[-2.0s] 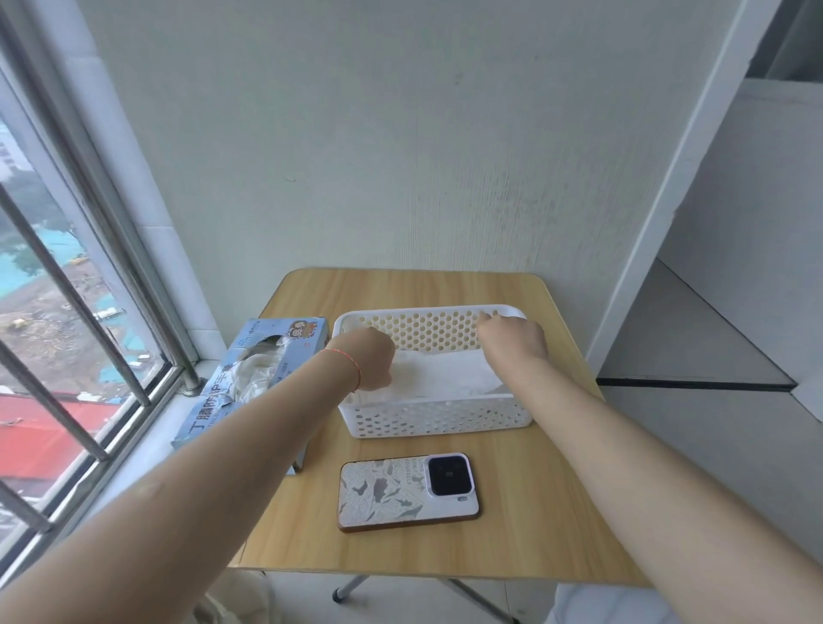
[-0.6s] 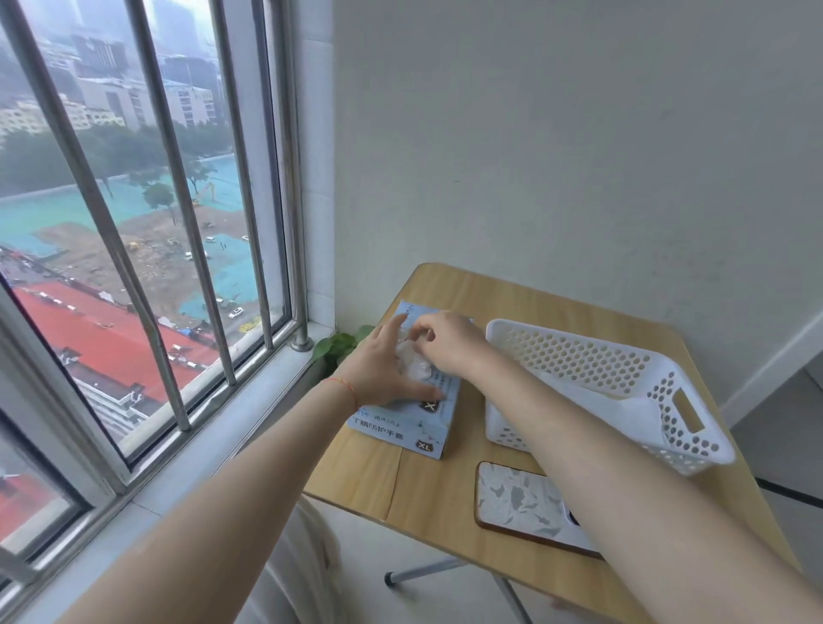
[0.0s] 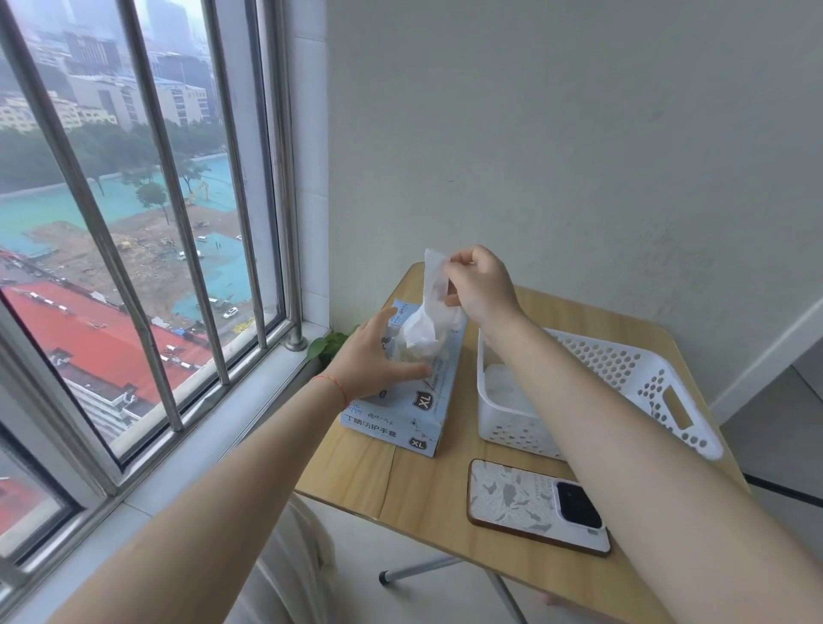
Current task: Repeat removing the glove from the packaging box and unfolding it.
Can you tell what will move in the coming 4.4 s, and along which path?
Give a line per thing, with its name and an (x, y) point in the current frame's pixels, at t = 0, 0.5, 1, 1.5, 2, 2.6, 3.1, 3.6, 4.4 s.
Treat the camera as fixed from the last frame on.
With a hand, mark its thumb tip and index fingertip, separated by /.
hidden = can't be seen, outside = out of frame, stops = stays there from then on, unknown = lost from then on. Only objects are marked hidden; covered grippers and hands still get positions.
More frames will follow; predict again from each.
white disposable glove: (428, 309) (413, 323) (400, 320) (402, 331) (445, 336) (442, 330) (435, 352) (430, 325) (381, 321)
left hand: (433, 369)/(399, 307) (380, 300)/(389, 315) (349, 306)/(361, 314) (365, 323)/(355, 319) (432, 324)/(430, 329) (449, 312)/(439, 308) (461, 308)/(443, 284) (399, 307)/(405, 306) (345, 301)/(360, 298)
right hand: (449, 266)/(449, 269) (429, 298)/(440, 289) (435, 314)/(436, 308) (437, 333)/(449, 332) (432, 297)/(457, 315) (460, 269)/(458, 274) (476, 277)/(471, 285) (473, 266)/(475, 275) (463, 317)/(445, 316)

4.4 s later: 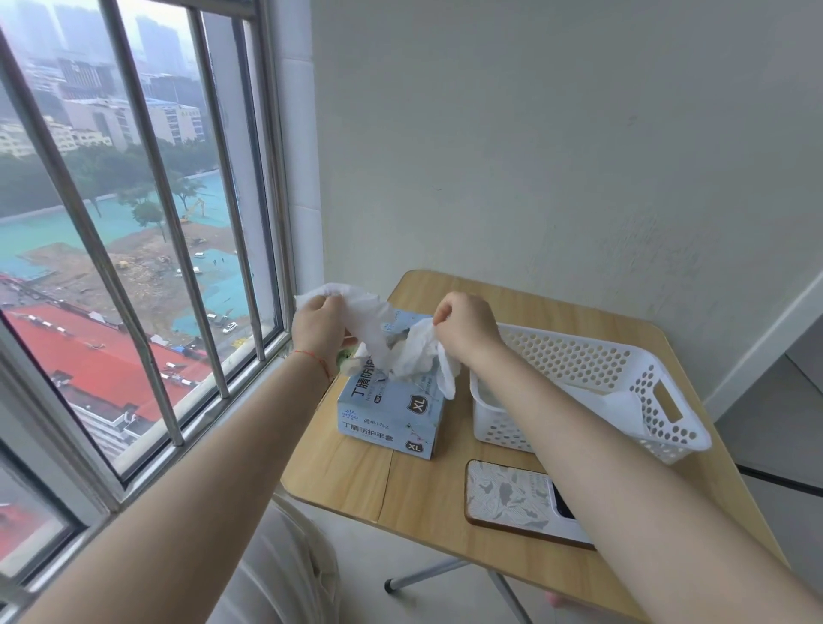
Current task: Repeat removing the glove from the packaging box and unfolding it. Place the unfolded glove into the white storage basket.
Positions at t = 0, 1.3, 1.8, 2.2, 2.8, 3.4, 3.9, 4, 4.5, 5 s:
white disposable glove: (373, 328) (471, 375) (499, 376) (501, 356) (642, 384) (672, 398) (562, 405) stops
white disposable glove: hidden hidden hidden hidden (409, 346) (409, 346) (409, 346) (409, 346) (411, 351) (438, 316)
left hand: (338, 310)/(353, 307) (439, 337)/(436, 347) (436, 326)/(436, 329) (441, 312)/(441, 319) (539, 345)/(522, 346) (547, 417)/(531, 372) (564, 394)/(547, 361) (549, 353)/(536, 343) (397, 336)/(403, 324) (430, 290)/(429, 293)
right hand: (454, 321)/(436, 321) (468, 283)/(465, 295) (503, 331)/(508, 336) (528, 326)/(523, 336) (623, 377)/(617, 349) (635, 397)/(627, 345) (634, 392)/(616, 366) (615, 372)/(596, 360) (433, 355)/(442, 346) (453, 266)/(455, 278)

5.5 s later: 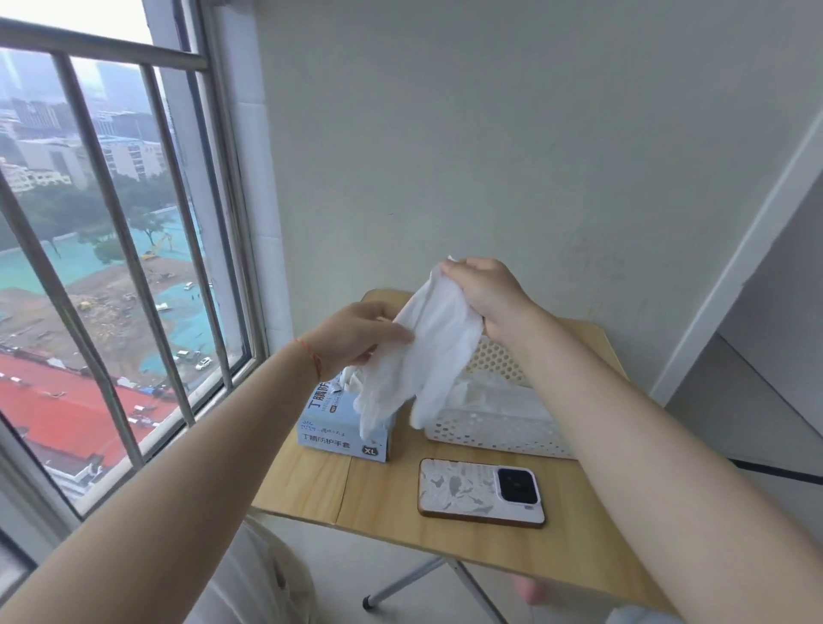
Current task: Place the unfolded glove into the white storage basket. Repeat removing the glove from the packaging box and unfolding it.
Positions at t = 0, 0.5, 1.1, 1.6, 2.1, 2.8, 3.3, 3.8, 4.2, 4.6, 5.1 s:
white disposable glove: (419, 350) (408, 350) (379, 355) (422, 362) (493, 382) (521, 396) (443, 390) stops
white disposable glove: hidden hidden hidden hidden hidden hidden hidden (355, 379) (354, 374) (354, 363) (358, 354)
left hand: (414, 339)/(408, 334) (381, 333)/(395, 332) (364, 337)/(372, 352) (403, 333)/(407, 340) (470, 345)/(470, 339) (474, 413)/(486, 387) (429, 331)/(439, 326) (379, 405)/(349, 346) (379, 405)/(341, 343) (381, 402)/(337, 340) (380, 370)/(347, 323)
right hand: (438, 262)/(447, 279) (401, 267)/(404, 277) (394, 278)/(397, 290) (467, 345)/(464, 353) (542, 360)/(552, 359) (572, 395)/(554, 348) (482, 334)/(480, 339) (360, 357)/(355, 351) (365, 350)/(357, 352) (365, 336)/(364, 341) (367, 325)/(375, 330)

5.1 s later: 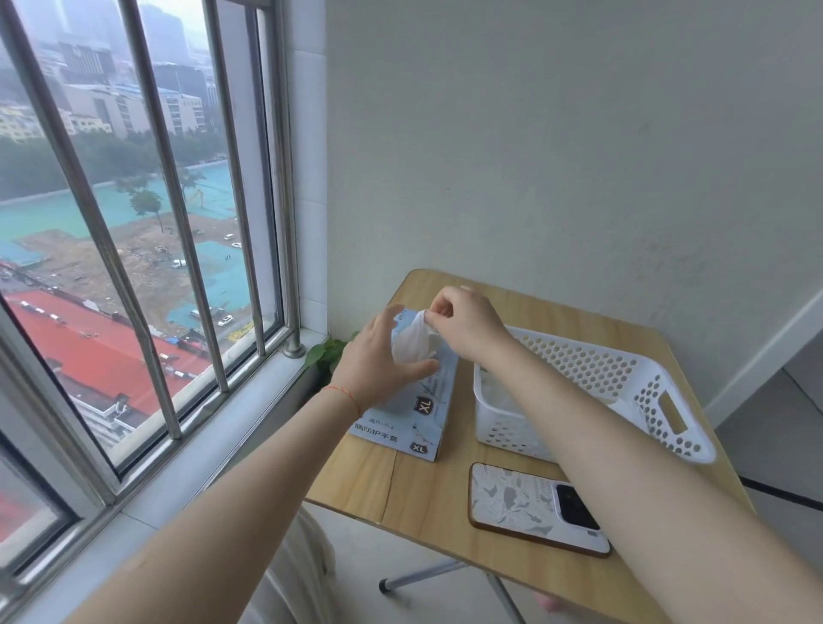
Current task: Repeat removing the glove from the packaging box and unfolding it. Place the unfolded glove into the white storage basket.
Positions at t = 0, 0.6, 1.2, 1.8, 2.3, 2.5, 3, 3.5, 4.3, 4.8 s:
white disposable glove: (413, 341) (425, 335) (417, 323) (446, 311) (431, 312) (429, 299) (464, 365) (472, 369) (564, 395) (594, 406)
left hand: (438, 363)/(402, 306) (426, 324)/(416, 297) (436, 370)/(410, 332) (447, 326)/(409, 313) (407, 290)/(418, 310) (395, 279)/(417, 288) (450, 335)/(448, 337) (450, 341)/(443, 347) (520, 330)/(541, 327) (551, 422)/(544, 379)
right hand: (426, 310)/(433, 317) (431, 282)/(431, 289) (429, 281)/(435, 287) (449, 244)/(465, 261) (418, 291)/(425, 300) (416, 269)/(417, 278) (482, 289)/(485, 295) (513, 298)/(515, 299) (628, 389)/(608, 383) (648, 397)/(629, 368)

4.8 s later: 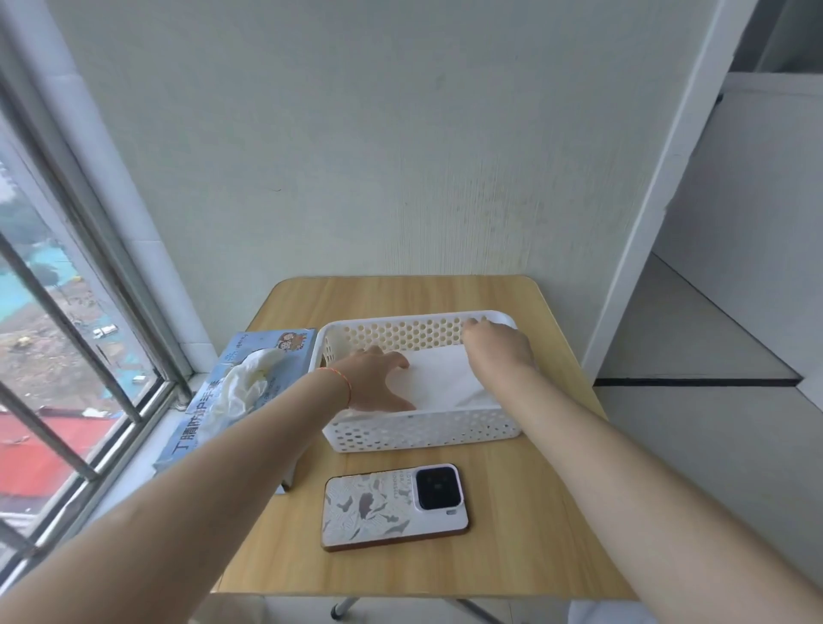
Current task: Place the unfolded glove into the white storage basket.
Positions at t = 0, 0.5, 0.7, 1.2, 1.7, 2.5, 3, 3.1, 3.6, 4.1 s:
white disposable glove: (435, 380) (314, 404) stops
white disposable glove: (244, 385) (244, 385) (244, 385) (234, 387) (229, 387) (220, 374) (214, 361) (212, 367) (175, 340) (208, 332)
left hand: (411, 406)/(406, 361) (290, 339)/(299, 336) (262, 385)/(236, 347) (247, 388)/(230, 366) (207, 368)/(214, 375) (226, 330)/(211, 337) (171, 345)/(191, 344) (169, 350)/(190, 351) (186, 327)/(200, 321) (184, 298)/(169, 310)
right hand: (496, 351)/(478, 326) (350, 320)/(345, 327) (287, 340)/(262, 340) (260, 337)/(258, 341) (262, 340)/(272, 343) (224, 301)/(227, 309) (228, 346)/(232, 329) (228, 337)/(236, 334) (172, 253)/(177, 258) (247, 235)/(258, 248)

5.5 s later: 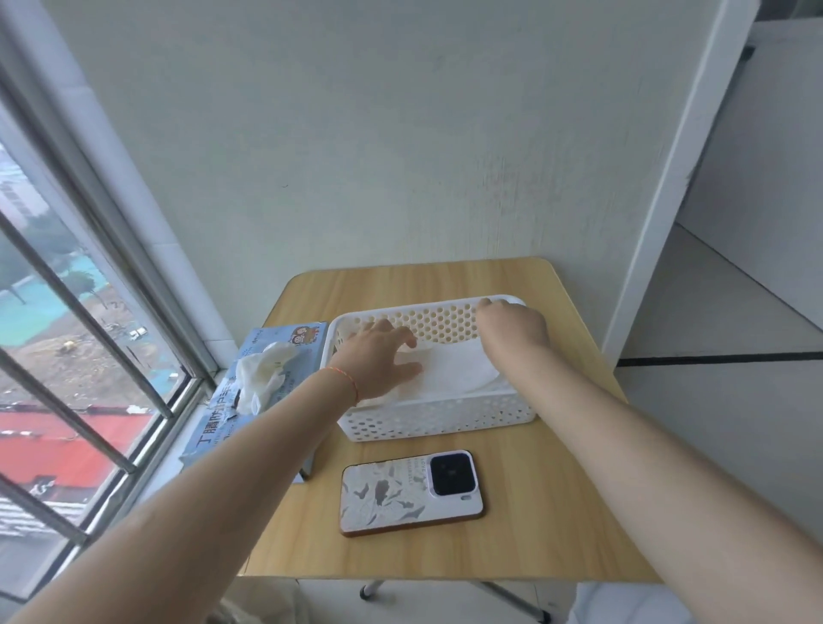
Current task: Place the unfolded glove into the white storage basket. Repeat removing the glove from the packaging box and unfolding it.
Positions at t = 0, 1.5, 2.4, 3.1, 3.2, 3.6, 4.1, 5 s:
white disposable glove: (444, 369) (355, 387) stops
white disposable glove: (262, 374) (257, 379) (246, 375) (226, 362) (236, 367) (219, 365) (151, 338) (215, 351)
left hand: (419, 363)/(414, 342) (233, 354)/(229, 371) (213, 346)/(219, 337) (198, 335)/(207, 353) (203, 349)/(218, 360) (160, 362)/(180, 358) (116, 308)/(134, 303) (134, 294)/(202, 345)
right hand: (508, 331)/(494, 307) (278, 346)/(272, 341) (248, 344)/(261, 354) (243, 310)/(244, 305) (236, 348)/(248, 326) (263, 340)/(264, 342) (262, 332)/(248, 344) (226, 270)/(237, 271)

